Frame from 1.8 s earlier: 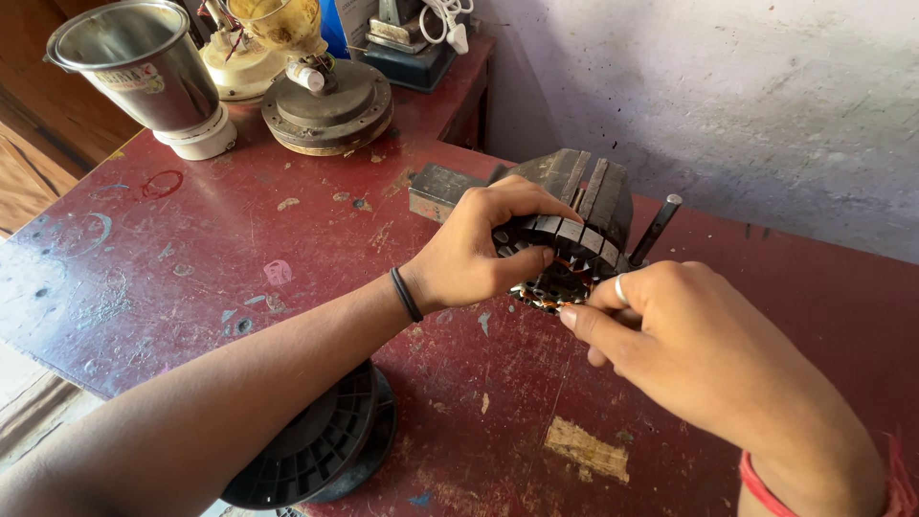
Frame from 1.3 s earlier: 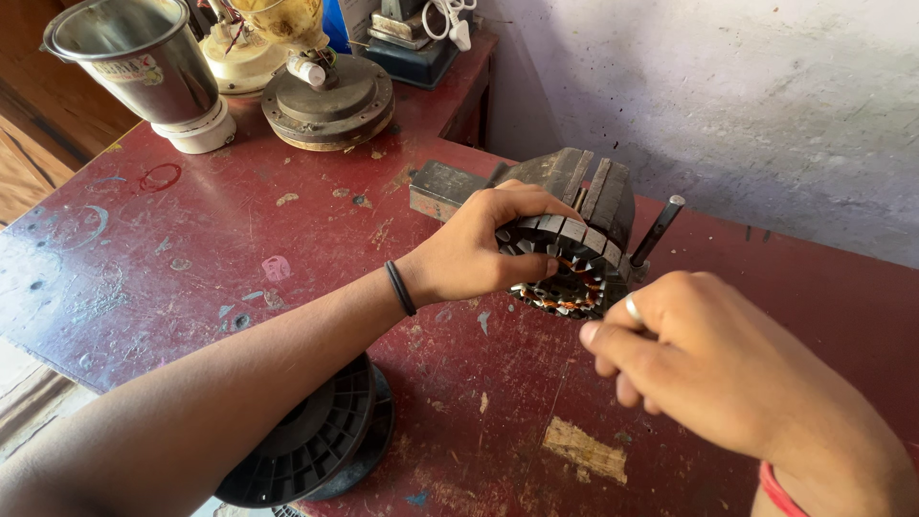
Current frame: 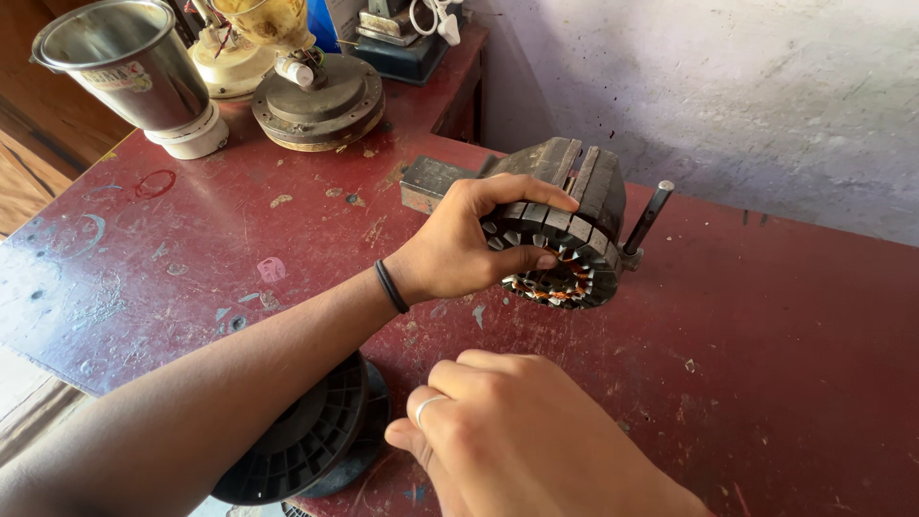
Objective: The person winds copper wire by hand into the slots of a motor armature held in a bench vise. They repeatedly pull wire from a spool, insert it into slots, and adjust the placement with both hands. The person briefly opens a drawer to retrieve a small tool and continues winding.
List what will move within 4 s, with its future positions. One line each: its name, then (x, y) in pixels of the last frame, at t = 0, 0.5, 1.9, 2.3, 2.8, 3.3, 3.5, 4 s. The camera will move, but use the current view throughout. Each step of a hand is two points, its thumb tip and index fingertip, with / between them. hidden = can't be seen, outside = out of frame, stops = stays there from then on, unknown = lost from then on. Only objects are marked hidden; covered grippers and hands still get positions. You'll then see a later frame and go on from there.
thin copper wire strand: (391, 442) (380, 456) hidden hidden hidden (499, 205) (503, 241) (518, 364)
left hand: (549, 266)/(570, 209) (546, 265)/(571, 207) (442, 171)/(482, 132) (440, 165)/(471, 143) (474, 200)/(501, 190) (468, 185)/(500, 173) (470, 185)/(506, 166) (507, 271)/(564, 246)
right hand: (397, 452)/(436, 446) (398, 464)/(431, 452) (435, 479)/(418, 481) (432, 480)/(370, 470) (488, 380)/(485, 382) (424, 512)/(404, 475) (494, 388)/(481, 337) (537, 376)/(545, 373)

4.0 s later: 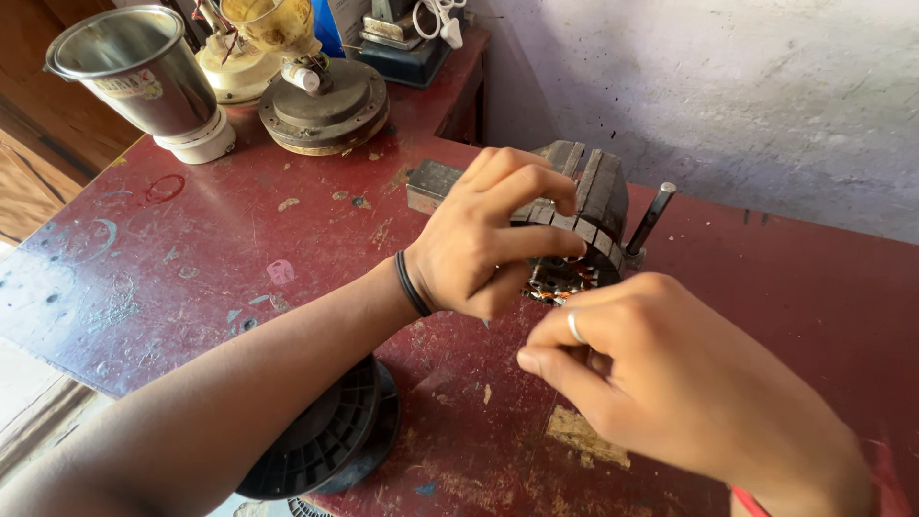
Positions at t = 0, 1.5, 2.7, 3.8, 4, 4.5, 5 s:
thin copper wire strand: (523, 359) (583, 203) (527, 357) (486, 419) (482, 424) (433, 430) (507, 314)
left hand: (511, 268)/(567, 244) (517, 250)/(563, 201) (515, 261)/(565, 209) (543, 262)/(572, 212) (549, 263)/(574, 209) (543, 259)/(571, 204) (543, 255)/(564, 197)
right hand: (542, 371)/(549, 367) (598, 212)/(588, 194) (537, 358)/(547, 364) (493, 432)/(519, 439) (491, 437)/(530, 447) outside/(409, 511) (534, 336)/(516, 308)

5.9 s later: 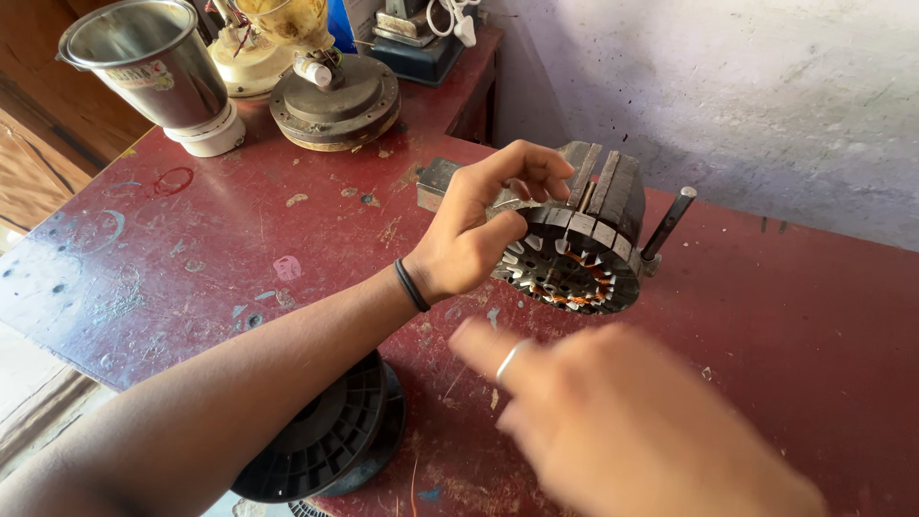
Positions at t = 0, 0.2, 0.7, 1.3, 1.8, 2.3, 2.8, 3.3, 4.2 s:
thin copper wire strand: (457, 376) (518, 328) (495, 402) (601, 236) (604, 223) (602, 227) (612, 231) (616, 211) (554, 362)
left hand: (513, 226)/(564, 173) (506, 234)/(562, 184) (520, 288)/(582, 283) (529, 259)/(574, 194) (537, 255)/(582, 209) (569, 248)/(582, 213) (549, 258)/(587, 221) (550, 252)/(582, 221) (541, 254)/(583, 223)
right hand: (503, 417)/(485, 368) (564, 332)/(580, 316) (509, 414)/(528, 413) (616, 246)/(611, 219) (622, 234)/(614, 214) (620, 236)/(613, 226) (629, 237)/(625, 228) (638, 225)/(635, 173) (565, 343)/(560, 332)

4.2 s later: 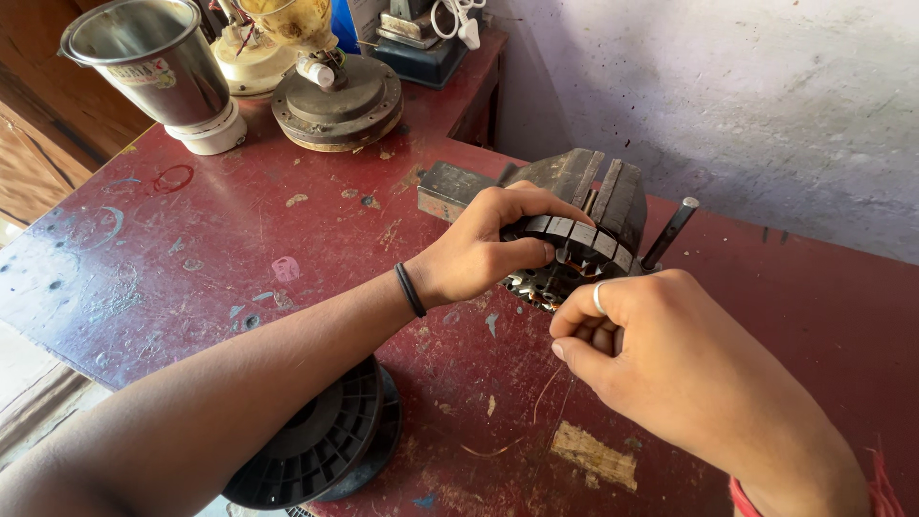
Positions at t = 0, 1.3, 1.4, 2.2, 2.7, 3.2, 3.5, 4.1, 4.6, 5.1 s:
thin copper wire strand: (554, 366) (533, 404) (519, 425) hidden hidden (533, 330) (533, 330) (533, 330) (601, 365) (561, 328)
left hand: (543, 257)/(587, 226) (544, 256)/(583, 229) (542, 258)/(583, 227) (573, 282)/(579, 239) (543, 257)/(578, 215) (513, 251)/(565, 219) (513, 247)/(563, 217) (530, 259)/(561, 225) (522, 258)/(587, 216) (536, 299)/(596, 292)
right hand: (566, 347)/(561, 336) (539, 377)/(542, 374) (527, 394)/(525, 391) outside/(432, 514) (609, 257)/(623, 199) (576, 267)/(581, 214) (572, 268)/(591, 220) (579, 280)/(622, 240) (628, 374)/(624, 373) (568, 336)/(562, 337)

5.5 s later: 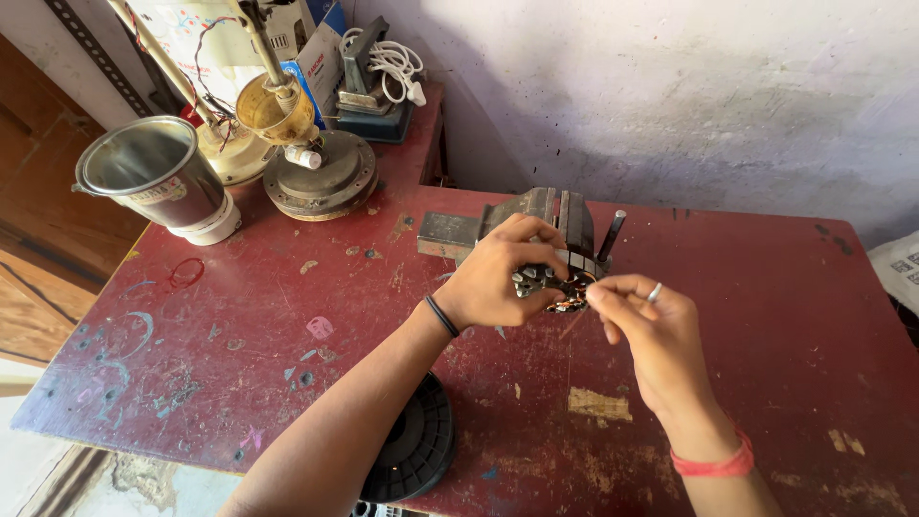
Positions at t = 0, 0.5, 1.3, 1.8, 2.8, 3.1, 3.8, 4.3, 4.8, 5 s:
black spool of copper wire: (406, 439) (406, 439) (406, 439) (406, 439) (406, 439) (406, 439) (406, 439) (406, 439) (391, 428) (405, 391)
thin copper wire strand: (586, 294) (578, 253) (575, 248) (572, 273) (564, 320) (555, 348) (501, 434) (541, 412) (567, 378) (595, 351)
left hand: (555, 297)/(560, 279) (545, 286)/(575, 259) (534, 271)/(555, 243) (550, 269)/(556, 245) (539, 277)/(551, 254) (546, 281)/(559, 249) (556, 284)/(568, 234) (436, 316)/(456, 261) (411, 503)/(412, 354) (407, 442)/(368, 307)
right hand: (599, 297)/(592, 294) (587, 257)/(583, 260) (585, 247)/(583, 249) (579, 277)/(582, 278) (572, 317)/(573, 340) (563, 348)/(574, 375) (505, 436)/(521, 459) (543, 411)/(549, 436) (561, 379)/(540, 387) (572, 372)/(555, 384)

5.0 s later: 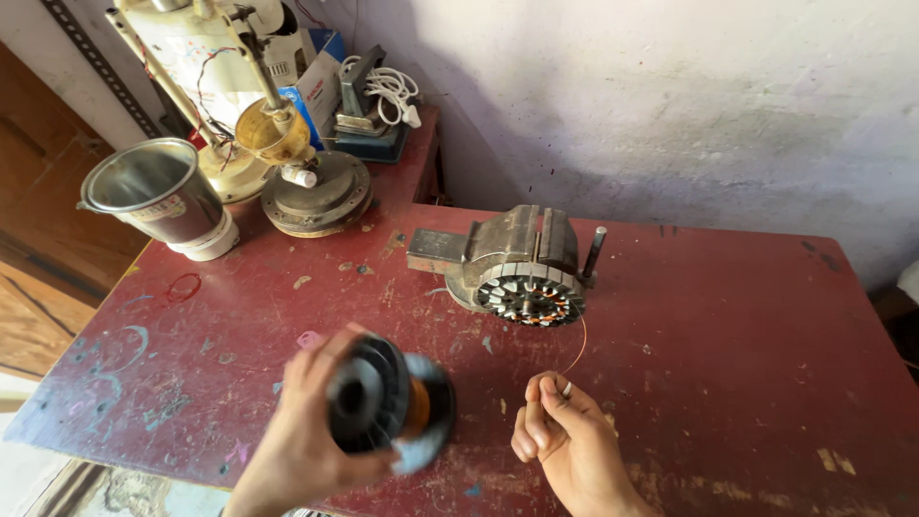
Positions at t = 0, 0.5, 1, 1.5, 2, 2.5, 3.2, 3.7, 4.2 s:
black spool of copper wire: (388, 402) (309, 392) (106, 379) (229, 326) (218, 398) (199, 359) (300, 320) (349, 381) (367, 419)
thin copper wire strand: (572, 362) (594, 364) (570, 402) (583, 396) (603, 377) (580, 368) (579, 373) (578, 377) (558, 318)
left hand: (387, 452)/(351, 319) (293, 442)/(267, 324) (19, 449)/(89, 340) (226, 359)/(126, 296) (115, 359)/(179, 289) (210, 344)/(137, 326) (313, 320)/(252, 294) (385, 393)/(315, 315) (411, 461)/(362, 334)
right hand: (553, 383)/(535, 396) (614, 367)/(594, 382) (587, 405)/(572, 425) (601, 394)/(586, 408) (619, 380)/(601, 389) (596, 416)/(574, 431) unknown

